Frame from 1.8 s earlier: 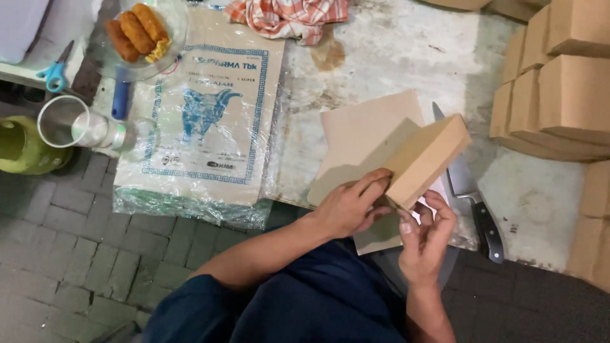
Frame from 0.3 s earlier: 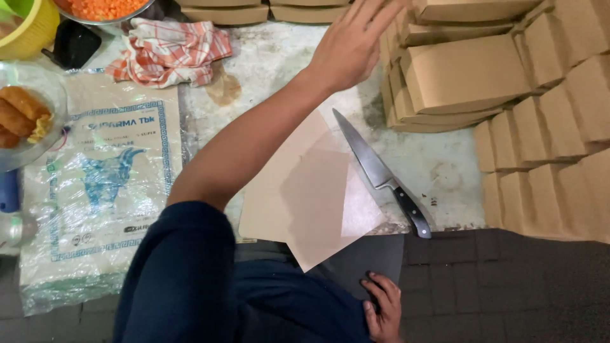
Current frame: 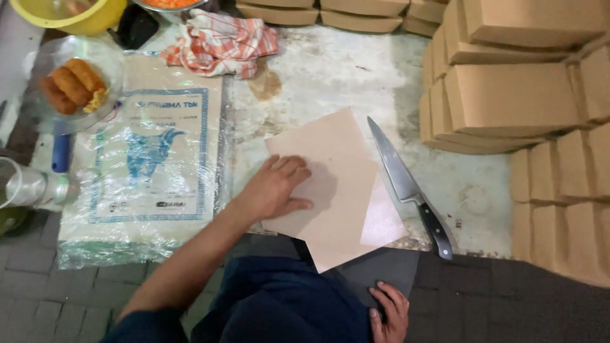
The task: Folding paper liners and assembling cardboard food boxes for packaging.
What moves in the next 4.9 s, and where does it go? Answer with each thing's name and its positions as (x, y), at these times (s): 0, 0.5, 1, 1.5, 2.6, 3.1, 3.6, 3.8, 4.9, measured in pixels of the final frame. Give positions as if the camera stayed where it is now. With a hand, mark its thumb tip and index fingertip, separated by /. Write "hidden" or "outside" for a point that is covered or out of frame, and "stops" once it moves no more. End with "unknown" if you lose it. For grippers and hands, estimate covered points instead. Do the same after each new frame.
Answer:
brown paper liner, folded and cut: (319, 192) (339, 201) (332, 194) (331, 190) (332, 194) (337, 188) (338, 180) stops
left hand: (312, 207)/(311, 175) (293, 246)/(291, 206) (292, 243)/(290, 203) (295, 242)/(292, 204) (296, 224)/(285, 199) (278, 185)/(282, 180) (283, 168)/(278, 166) (283, 167)/(277, 158) (284, 159)/(282, 144)
right hand: (375, 309)/(373, 292) (376, 304)/(372, 297) (423, 294)/(420, 285) (417, 292)/(410, 289) (353, 241)/(347, 186) (363, 202)/(365, 196) (360, 186)/(381, 166) (360, 185)/(380, 166) (358, 182)/(366, 173)

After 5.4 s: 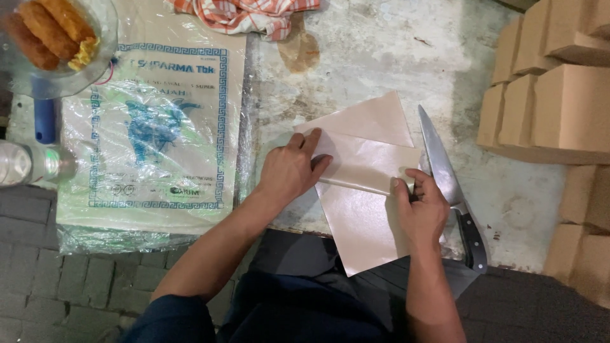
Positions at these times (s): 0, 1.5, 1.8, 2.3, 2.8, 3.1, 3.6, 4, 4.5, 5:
brown paper liner, folded and cut: (365, 163) (368, 166) (364, 153) (355, 155) (355, 151) (352, 157) (349, 156) (347, 159) (347, 141) (361, 144)
large glossy brown paper sheet: (361, 193) (361, 193) (370, 186) (376, 186) stops
black-handled chef's knife: (454, 191) (454, 191) (454, 191) (454, 191) (454, 191) (454, 191) (449, 196) (450, 199) (401, 270) (388, 299)
left hand: (327, 156)/(320, 130) (327, 185)/(331, 140) (337, 189)/(318, 146) (324, 195)/(319, 150) (352, 204)/(356, 183) (315, 209)/(319, 191) (309, 202)/(312, 168) (303, 171)/(302, 138) (308, 169)/(299, 171) (348, 195)/(333, 195)
right hand: (397, 183)/(408, 174) (394, 228)/(405, 198) (351, 229)/(373, 194) (392, 199)/(402, 172) (362, 205)/(372, 177) (400, 197)/(401, 175) (450, 230)/(477, 211) (457, 238)/(472, 219) (394, 310)/(394, 302) (389, 333)/(385, 325)

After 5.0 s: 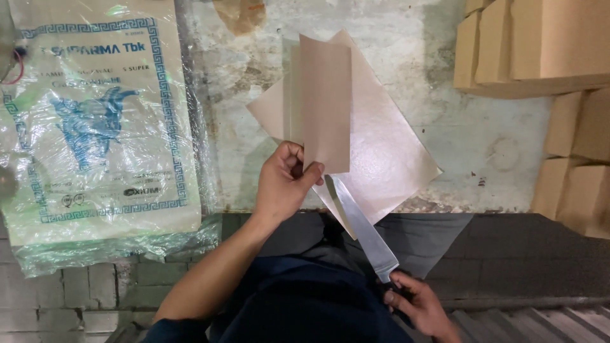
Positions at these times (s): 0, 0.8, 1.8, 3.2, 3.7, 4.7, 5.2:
brown paper liner, folded and cut: (325, 105) (329, 116) (342, 134) (342, 156) (337, 161) (323, 161) (318, 175)
black-handled chef's knife: (381, 259) (349, 213) (363, 234) (362, 205) (399, 209) (409, 125) (411, 123)
left hand: (319, 164)/(303, 167) (355, 154)/(358, 118) (360, 179)/(363, 141) (364, 155)/(370, 112) (366, 160)/(373, 117) (323, 163)/(314, 109) (291, 199)/(269, 160)
right hand: (385, 292)/(381, 284) (344, 249)/(338, 245) (358, 268)/(350, 262) (348, 231)/(340, 230) (372, 238)/(367, 232) (438, 163)/(454, 136) outside

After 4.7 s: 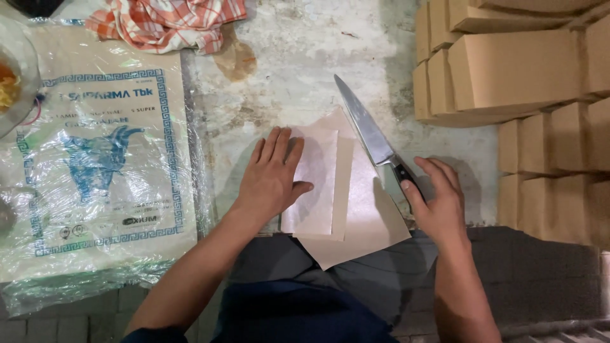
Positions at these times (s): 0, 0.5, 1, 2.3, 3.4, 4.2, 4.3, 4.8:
black-handled chef's knife: (383, 152) (418, 167) stops
brown cardboard food box: hidden hidden outside (310, 81) (306, 70) (335, 118) (337, 115) (338, 65)
left hand: (311, 187)/(301, 141) (283, 219)/(263, 185) (284, 220)/(260, 182) (290, 121)/(279, 91) (199, 43)/(226, 59) (310, 85)/(302, 99) (312, 81)/(305, 93) (311, 203)/(275, 164)
right hand: (409, 183)/(419, 159) (309, 21)/outside outside (342, 89)/(365, 55) (370, 111)/(349, 80) (393, 122)/(350, 89) (399, 116)/(358, 85) (378, 109)/(379, 77)

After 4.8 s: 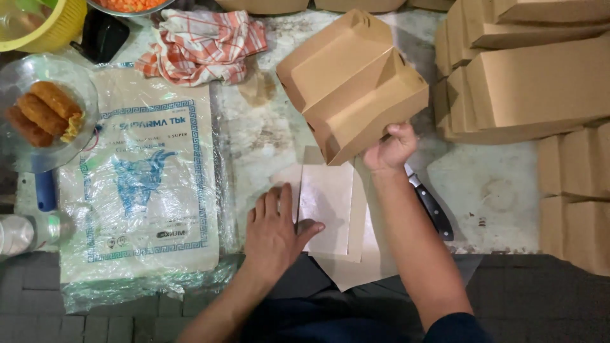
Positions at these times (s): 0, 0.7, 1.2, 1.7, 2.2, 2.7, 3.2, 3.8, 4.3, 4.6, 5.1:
brown paper liner, folded and cut: (325, 208) (241, 206) (299, 141) (313, 148) (299, 165) (298, 161) (297, 162) (294, 165) (294, 164) (296, 164) (279, 175)
brown cardboard food box: (353, 88) (358, 72) (294, 109) (288, 125) (277, 128) (275, 127) (277, 127) (274, 128) (273, 130) (274, 130) (269, 132)
left hand: (323, 224)/(287, 185) (184, 208)/(188, 197) (269, 129)/(271, 116) (284, 151)/(287, 138) (276, 158)/(274, 145) (289, 178)/(281, 170) (285, 190)/(275, 176) (279, 185)/(269, 181) (268, 184)/(267, 164) (263, 183)/(265, 162) (213, 124)/(182, 120)
right hand: (394, 128)/(395, 97) (413, 136)/(413, 90) (362, 142)/(351, 99) (342, 128)/(347, 103) (333, 144)/(325, 130) (341, 149)/(324, 139) (344, 152)/(321, 148) (342, 159)/(317, 142) (341, 160)/(317, 137) (342, 160)/(319, 136) (323, 158)/(313, 119)

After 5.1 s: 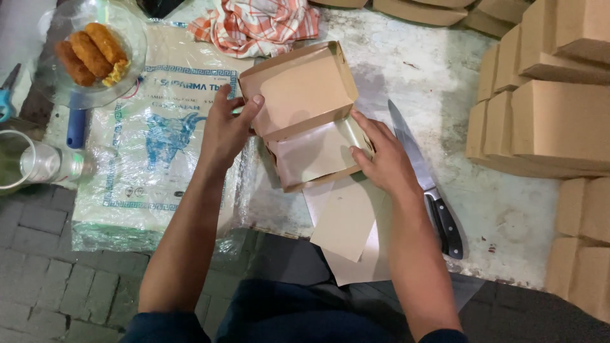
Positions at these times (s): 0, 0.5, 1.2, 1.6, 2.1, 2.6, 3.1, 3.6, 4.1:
brown cardboard food box: (307, 116) (324, 135) (336, 126) (339, 125) (342, 120) (419, 98) outside outside outside
left hand: (261, 94)/(227, 86) (282, 174)/(296, 128) (325, 187)/(319, 170) (333, 186)/(322, 152) (340, 175)/(317, 133) (412, 172)/(439, 148) (586, 119)/outside outside outside
right hand: (354, 152)/(353, 111) (383, 130)/(389, 102) (354, 190)/(348, 131) (340, 169)/(339, 142) (373, 166)/(360, 131) (425, 133)/(411, 117) (370, 134)/(365, 128) (336, 141)/(333, 140) (356, 130)/(373, 91)

